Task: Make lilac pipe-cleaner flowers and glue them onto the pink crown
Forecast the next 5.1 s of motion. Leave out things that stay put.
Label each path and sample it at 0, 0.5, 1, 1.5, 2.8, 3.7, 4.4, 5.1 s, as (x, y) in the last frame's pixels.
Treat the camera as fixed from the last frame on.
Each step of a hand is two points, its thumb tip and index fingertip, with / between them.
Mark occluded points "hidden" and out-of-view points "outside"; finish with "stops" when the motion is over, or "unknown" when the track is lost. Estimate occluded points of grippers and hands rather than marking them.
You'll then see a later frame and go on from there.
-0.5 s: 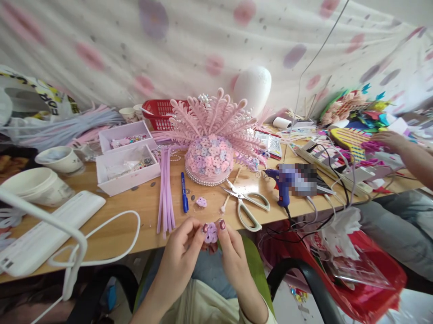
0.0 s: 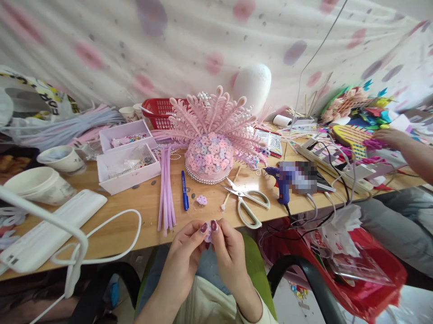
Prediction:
left hand: (211, 227)/(210, 232) (209, 221)/(207, 229) (211, 223)/(205, 233) (207, 220)/(206, 222) (202, 235)/(208, 230) (198, 238)/(207, 235) (207, 232)/(205, 244) (206, 226)/(204, 245)

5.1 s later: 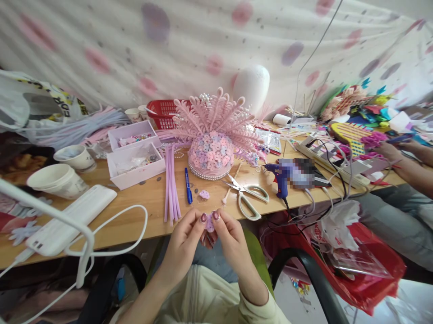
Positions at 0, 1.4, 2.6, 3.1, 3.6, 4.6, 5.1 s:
lilac pipe-cleaner flower: (210, 223) (213, 223) (199, 219) (198, 212) (220, 202) (239, 202) (237, 192)
white-handled scissors: (244, 192) (244, 192) (245, 192) (262, 200) (245, 224) (252, 218) (271, 207)
left hand: (209, 214)/(207, 231) (209, 220)/(211, 237) (197, 220)/(194, 224) (190, 212)/(192, 216) (211, 207)/(214, 212) (237, 200)/(239, 209) (231, 194)/(237, 198)
right hand: (213, 214)/(213, 236) (218, 215)/(217, 238) (250, 205)/(248, 198) (261, 203)/(262, 202) (237, 235)/(243, 220) (248, 221)/(259, 221) (260, 205)/(274, 211)

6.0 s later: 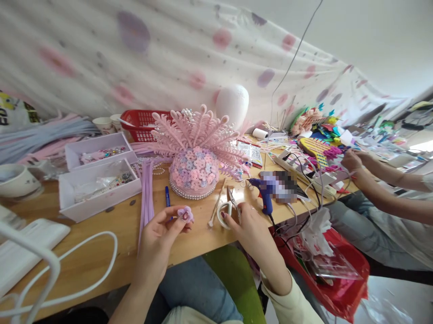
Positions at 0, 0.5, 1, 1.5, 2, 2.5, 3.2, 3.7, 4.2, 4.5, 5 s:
lilac pipe-cleaner flower: (185, 214) (170, 213) (179, 221) stops
blue pen: (168, 198) (168, 198) (168, 198) (168, 198) (168, 198) (168, 198) (157, 209) (196, 231) (214, 282) (212, 283) (214, 311)
single lilac pipe cleaner: hidden hidden hidden hidden (151, 216) (194, 208) (236, 234) (224, 235) (215, 246) (216, 249) (220, 252)
left hand: (189, 214)/(184, 209) (175, 215)/(169, 211) (172, 216)/(176, 216) (140, 221)/(142, 222) (147, 213)/(147, 222) (171, 256)/(176, 258) (154, 219)/(156, 217) (169, 241)/(182, 232) (198, 281)/(200, 275) (202, 274)/(195, 264) (200, 282)/(207, 278)
right hand: (227, 214)/(234, 216) (223, 209)/(223, 211) (211, 217)/(207, 221) (222, 218)/(216, 221) (219, 217)/(217, 219) (211, 251)/(198, 235) (229, 241)/(221, 231) (222, 246)/(205, 244) (215, 247)/(201, 242) (221, 247)/(210, 244) (228, 240)/(217, 236)

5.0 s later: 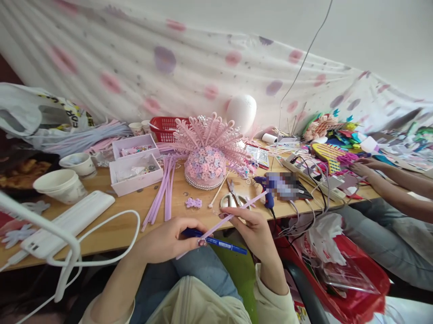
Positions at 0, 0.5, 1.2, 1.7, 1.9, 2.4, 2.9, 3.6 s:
blue pen: (214, 241) (199, 220) (189, 245) (176, 233) (158, 222) (184, 226) (186, 236) (185, 247)
single lilac pipe cleaner: (222, 222) (224, 226) (223, 221) (240, 214) (237, 233) (216, 231) (195, 234) (199, 240)
left hand: (205, 240)/(211, 241) (196, 215)/(201, 213) (200, 220)/(210, 254) (177, 232)/(167, 253) (164, 229)/(164, 232) (183, 231)/(189, 214) (184, 224)/(191, 235) (164, 226)/(177, 224)
right hand: (229, 215)/(221, 211) (234, 217)/(224, 210) (232, 215)/(224, 211) (246, 210)/(244, 213) (237, 213)/(237, 221) (213, 234)/(200, 233) (199, 219)/(205, 233) (201, 221)/(211, 234)

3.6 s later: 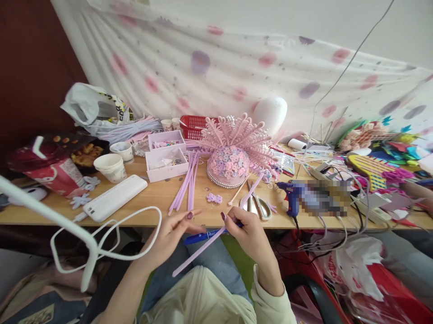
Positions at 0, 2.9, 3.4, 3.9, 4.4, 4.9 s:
blue pen: (210, 234) (224, 223) (216, 205) (208, 225) stops
single lilac pipe cleaner: (221, 231) (249, 213) (220, 217) (225, 224) (219, 226) (220, 225)
left hand: (192, 213)/(200, 214) (224, 222)/(218, 228) (220, 209)/(219, 203) (217, 224)/(221, 219) (220, 215)/(215, 228) (219, 215)/(208, 224)
right hand: (224, 215)/(233, 229) (250, 217)/(252, 198) (228, 230)/(218, 230) (237, 220)/(230, 224) (219, 225)/(216, 224) (222, 224)/(219, 230)

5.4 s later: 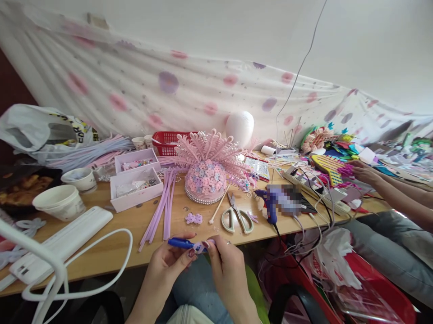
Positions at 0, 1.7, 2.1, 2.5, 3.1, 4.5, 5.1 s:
blue pen: (191, 246) (184, 243) (189, 247) (183, 239) (185, 230) (189, 246) (201, 245)
single lilac pipe cleaner: (200, 248) (189, 248) (187, 247) (191, 240) (191, 230) (197, 246) (201, 246)
left hand: (197, 246)/(193, 238) (190, 245)/(192, 238) (178, 246)/(186, 243) (188, 238)/(192, 238) (186, 230)/(188, 231) (192, 248)/(191, 245) (198, 248)/(196, 243)
right hand: (210, 240)/(205, 252) (198, 255)/(200, 274) (204, 226)/(205, 242) (200, 249)/(200, 270) (197, 243)/(198, 263) (211, 239)/(205, 265) (215, 238)/(209, 265)

